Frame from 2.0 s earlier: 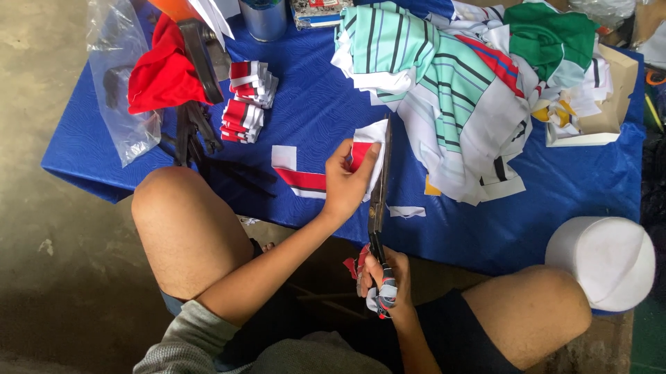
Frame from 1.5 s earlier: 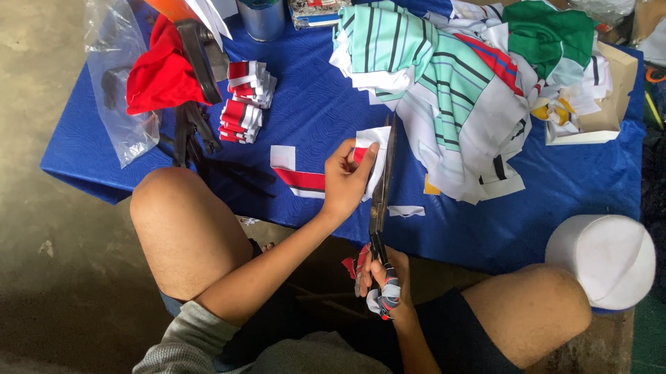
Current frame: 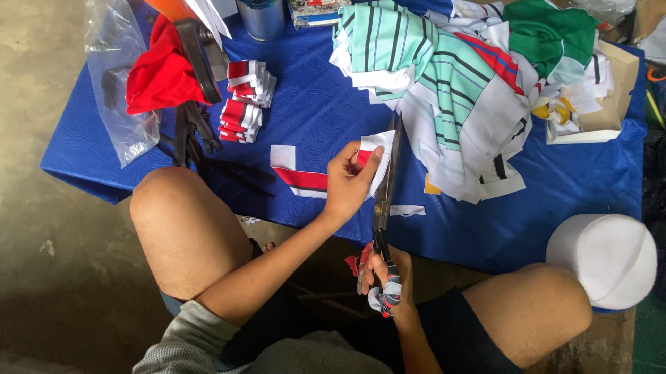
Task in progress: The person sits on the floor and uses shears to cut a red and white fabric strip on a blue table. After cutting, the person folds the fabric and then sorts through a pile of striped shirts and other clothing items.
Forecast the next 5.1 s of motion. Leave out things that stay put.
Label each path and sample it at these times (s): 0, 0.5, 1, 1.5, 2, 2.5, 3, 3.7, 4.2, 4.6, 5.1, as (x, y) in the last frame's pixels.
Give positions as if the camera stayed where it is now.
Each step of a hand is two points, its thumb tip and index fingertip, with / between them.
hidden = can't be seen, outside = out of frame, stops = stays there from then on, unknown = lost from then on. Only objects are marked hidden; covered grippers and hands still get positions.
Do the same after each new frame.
large black shears with cloth-wrapped handles: (381, 220) (380, 220) (383, 220) (382, 217) (405, 193) (426, 163) (444, 154) stops
red and white fabric strip: (367, 162) (368, 162) (368, 163) (368, 164) (341, 181) (343, 176) (366, 163) (389, 187) (390, 188) (389, 185) (408, 179)
left hand: (379, 150)/(379, 156) (380, 150)/(379, 154) (380, 152)/(383, 154) (381, 151)/(383, 152) (359, 129)/(371, 128) (352, 177)/(355, 160) (376, 145)/(383, 145) (408, 190)/(401, 196) (391, 185)/(399, 178) (398, 185)/(402, 169) (413, 191)/(393, 208)
right hand: (372, 254)/(370, 275) (367, 251)/(370, 276) (375, 259)/(370, 270) (371, 251)/(374, 276) (378, 224)/(400, 241) (429, 201)/(443, 182) (368, 206)/(389, 176) (408, 183)/(396, 170) (402, 181)/(422, 175) (404, 180)/(407, 178) (432, 157)/(444, 153)

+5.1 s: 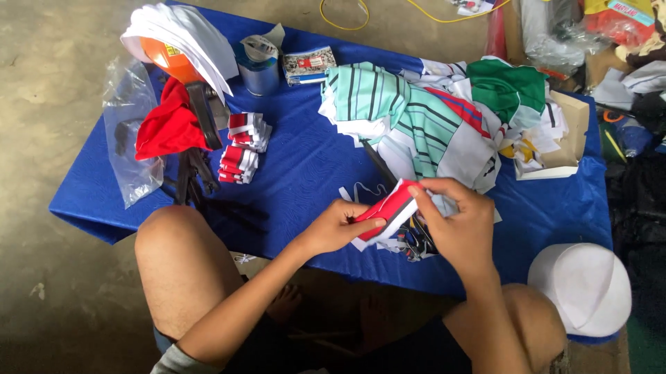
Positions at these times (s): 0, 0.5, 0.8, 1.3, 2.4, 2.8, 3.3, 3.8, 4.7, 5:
red and white fabric strip: (385, 214) (380, 212) (372, 219) (386, 203) (388, 202) (379, 204) (366, 205) (357, 217) (377, 222) (377, 217)
left hand: (389, 224)/(372, 240) (382, 212)/(384, 208) (369, 204)/(375, 195) (387, 227)/(389, 221) (382, 220)/(384, 217) (379, 210)/(383, 207) (370, 203)/(375, 197) (343, 171)/(345, 197) (382, 239)/(387, 213) (378, 230)/(383, 207)
right hand: (404, 194)/(413, 190) (393, 205)/(388, 206) (380, 197)/(380, 196) (400, 187)/(407, 182) (403, 174)/(404, 179) (370, 226)/(374, 206) (358, 222)/(351, 214) (365, 225)/(376, 196) (378, 220)/(385, 189) (379, 221)/(384, 192)

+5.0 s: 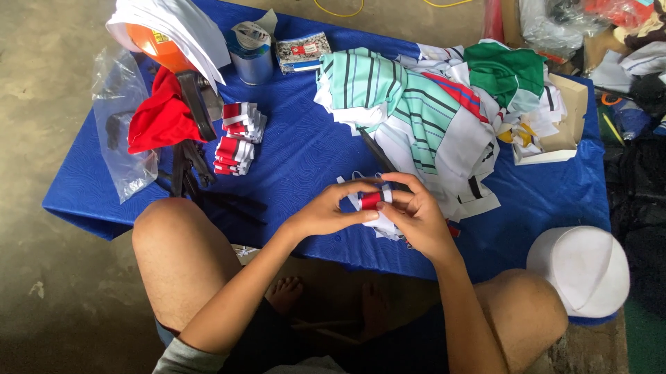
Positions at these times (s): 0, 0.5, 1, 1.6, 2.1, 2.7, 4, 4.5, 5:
red and white fabric strip: (376, 205) (373, 212) (369, 212) (376, 200) (371, 205) (362, 193) (226, 150) stops
left hand: (377, 217)/(382, 194) (368, 204)/(375, 213) (364, 192)/(365, 209) (381, 217)/(382, 202) (375, 202)/(379, 206) (362, 182)/(369, 187) (211, 163)/(213, 163) (294, 155)/(305, 155) (434, 252)/(432, 222)
right hand: (378, 208)/(382, 179) (381, 206)/(379, 187) (374, 205)/(378, 194) (382, 192)/(385, 191) (381, 197)/(382, 187) (376, 213)/(367, 199) (235, 145)/(242, 148) (339, 160)/(345, 163) (437, 181)/(446, 186)

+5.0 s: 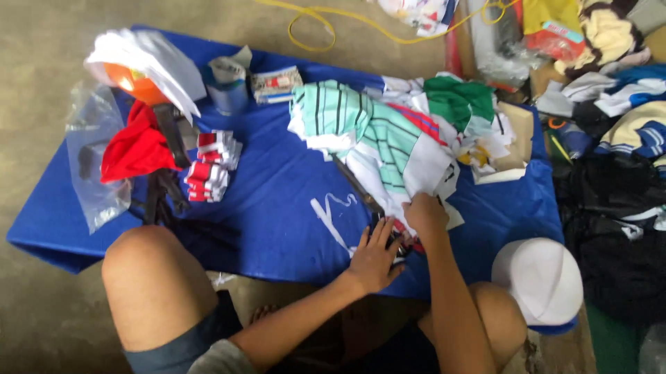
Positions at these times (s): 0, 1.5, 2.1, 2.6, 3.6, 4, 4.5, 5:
mint striped shirt fabric: (377, 137) (391, 109) (365, 142) (343, 102) (403, 127) stops
bunch of white patterned fabric scraps: hidden hidden (437, 159) (437, 159) (418, 173) (395, 165) (395, 169) (397, 159)
left hand: (404, 268)/(401, 240) (352, 16)/outside (368, 137)/(370, 143) (315, 69)/(330, 58) (402, 199)/(407, 172) (347, 151)/(343, 155) (343, 139)/(340, 115) (358, 134)/(363, 136)
right hand: (406, 201)/(415, 205) (476, 159)/(488, 147) (411, 178)/(422, 175) (359, 174)/(366, 160) (424, 164)/(427, 165) (360, 176)/(354, 166) (412, 156)/(411, 160) (424, 132)/(422, 127)

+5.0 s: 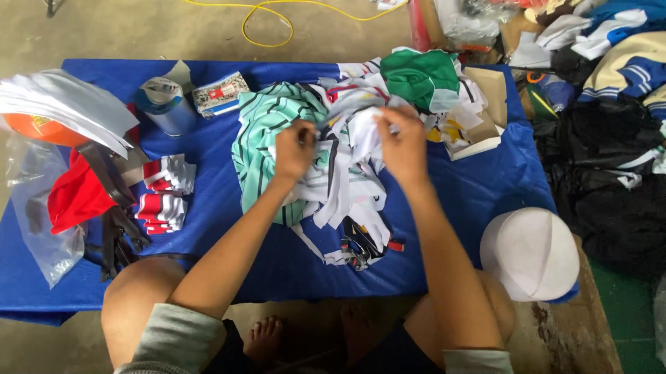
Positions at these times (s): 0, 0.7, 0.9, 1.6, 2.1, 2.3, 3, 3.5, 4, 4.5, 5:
dark green fabric piece with pale edge: hidden hidden hidden (364, 132) (397, 135) (372, 140) (348, 118) (341, 122) (341, 131) (351, 151) (360, 151)
bunch of white patterned fabric scraps: (349, 156) (339, 159) (344, 158) (323, 188) stops
left hand: (312, 133)/(318, 135) (327, 159)/(338, 121) (315, 170)/(322, 152) (341, 137)/(352, 119) (353, 151)/(335, 95) (362, 128)/(354, 127) (233, 55)/(235, 92) (222, 56)/(208, 99) (228, 66)/(214, 54) (348, 138)/(342, 101) (316, 111)/(311, 89)
right hand: (377, 120)/(374, 114) (356, 136)/(350, 142) (376, 150)/(397, 136) (368, 136)/(371, 95) (433, 96)/(421, 82) (406, 108)/(405, 87) (468, 104)/(448, 100) (443, 117)/(435, 104) (444, 125)/(448, 124) (342, 160)/(356, 126) (405, 120)/(400, 135)

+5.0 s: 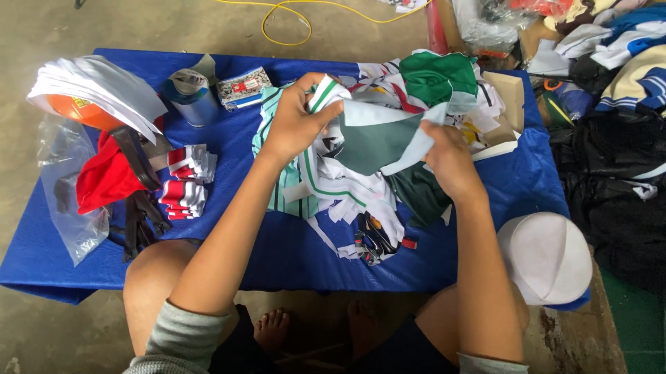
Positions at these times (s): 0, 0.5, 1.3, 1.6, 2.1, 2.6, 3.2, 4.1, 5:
dark green fabric piece with pale edge: (383, 148) (402, 169) (373, 130) (309, 132) hidden hidden hidden hidden hidden
bunch of white patterned fabric scraps: (356, 182) (356, 182) (356, 182) (373, 156) (367, 142) (340, 146) (334, 143) (315, 143) (325, 150)
left hand: (344, 106)/(341, 84) (369, 186)/(361, 133) (362, 163)/(354, 96) (305, 145)/(299, 120) (328, 166)/(361, 120) (295, 163)/(300, 134) (323, 139)/(306, 128) (218, 126)/(224, 133) (254, 126)/(257, 129)
right hand: (429, 120)/(422, 135) (406, 158)/(449, 120) (375, 142)/(390, 111) (384, 152)/(413, 121) (342, 159)/(344, 144) (346, 157)/(374, 144) (346, 155)/(352, 138) (355, 169)/(370, 157) (399, 132)/(396, 135)

